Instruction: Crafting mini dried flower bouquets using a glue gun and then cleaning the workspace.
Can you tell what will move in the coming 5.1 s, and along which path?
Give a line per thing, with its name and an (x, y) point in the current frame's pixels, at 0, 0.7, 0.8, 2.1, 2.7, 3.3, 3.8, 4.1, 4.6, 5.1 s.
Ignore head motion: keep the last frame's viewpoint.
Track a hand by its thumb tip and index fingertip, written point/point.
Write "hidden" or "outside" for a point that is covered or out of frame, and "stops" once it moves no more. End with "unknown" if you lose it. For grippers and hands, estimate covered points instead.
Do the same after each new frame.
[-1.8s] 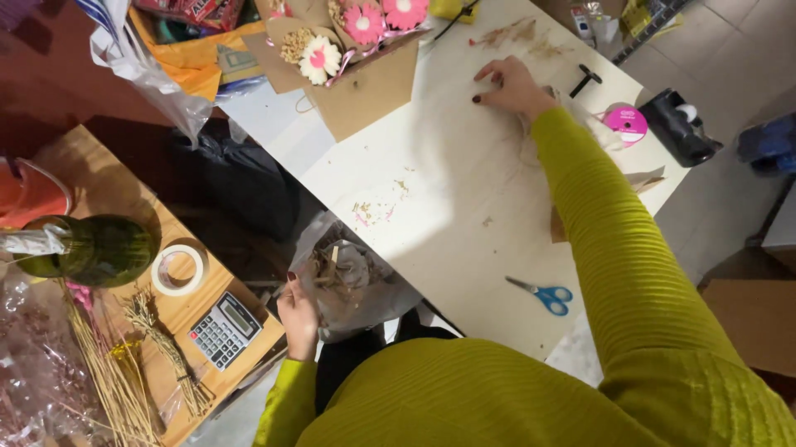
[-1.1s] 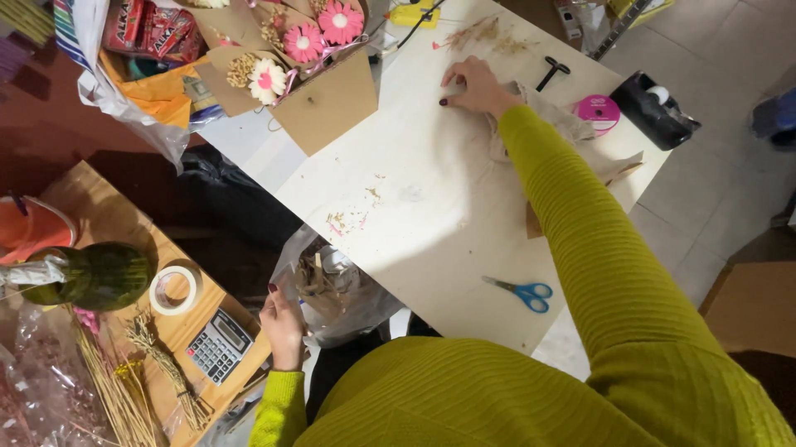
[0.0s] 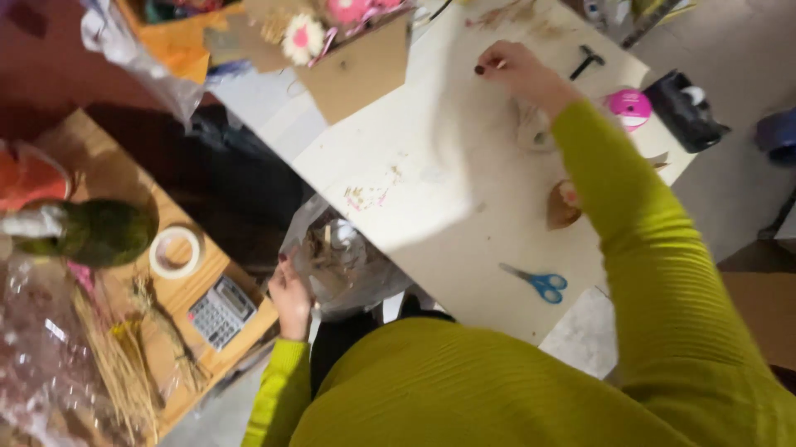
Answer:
translucent plastic trash bag: (338, 258) (329, 281) (327, 279) (334, 266) (339, 257) stops
beige cleaning cloth: (542, 127) (542, 127) (542, 127) (542, 127) (524, 97) (534, 116) (541, 99) (546, 87) (470, 133) (465, 169)
left hand: (283, 257)/(299, 249) (281, 278)/(299, 273) (282, 280)/(297, 268) (280, 272)/(299, 262) (284, 265)/(302, 260) (287, 263)/(303, 253) (290, 262)/(306, 259) (291, 264)/(306, 253) (289, 261)/(306, 251) (287, 260)/(304, 249)
right hand: (481, 73)/(483, 68) (317, 255)/(315, 250) (322, 256)/(320, 250) (334, 259)/(353, 245) (538, 113)/(551, 101) (532, 140)/(552, 134) (545, 78)/(543, 69) (536, 90)/(546, 68) (479, 136)/(493, 117) (465, 185)/(474, 175)

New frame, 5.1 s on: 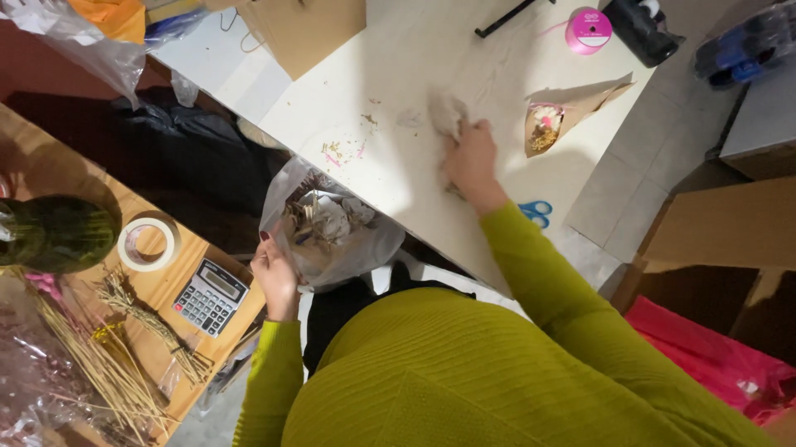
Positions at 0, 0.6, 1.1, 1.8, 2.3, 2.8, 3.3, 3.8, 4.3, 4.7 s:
translucent plastic trash bag: (328, 226) (310, 258) (301, 260) (291, 274) (308, 286) (334, 258) (335, 281) (335, 273) (308, 349) outside
beige cleaning cloth: (449, 122) (377, 71) (321, 89) (402, 88) (322, 238) (456, 129) (315, 216) (364, 190) (397, 170) (397, 170)
left hand: (265, 234)/(283, 222) (276, 235)/(296, 241) (281, 237)/(294, 229) (277, 237)/(295, 237) (277, 237)/(295, 228) (292, 233)/(308, 226) (290, 248)/(309, 257) (279, 253)/(299, 265) (286, 298)/(296, 300) (366, 418)/(378, 416)
right hand: (450, 140)/(459, 129) (390, 91)/(375, 72) (327, 94)/(338, 92) (414, 100)/(395, 80) (341, 244)/(321, 241) (474, 152)/(485, 146) (338, 238)/(330, 226) (392, 203)/(368, 169) (371, 280)/(367, 262) (469, 406)/(501, 390)

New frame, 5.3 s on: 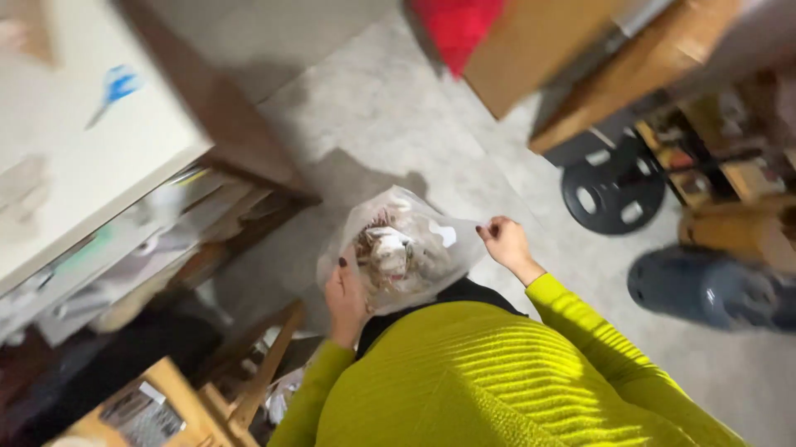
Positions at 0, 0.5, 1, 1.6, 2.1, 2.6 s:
translucent plastic trash bag: (398, 251) (593, 175) (562, 143) (553, 146) (553, 120) (553, 120)
left hand: (344, 264)/(358, 279) (478, 201)/(473, 204) (495, 201)/(492, 202) (493, 189)/(491, 187) (475, 184)/(471, 172) (411, 218)/(412, 218)
right hand: (478, 228)/(490, 234) (588, 242)/(588, 249) (583, 234)/(580, 240) (568, 233)/(570, 239) (550, 265)/(563, 263) (511, 213)/(515, 215)

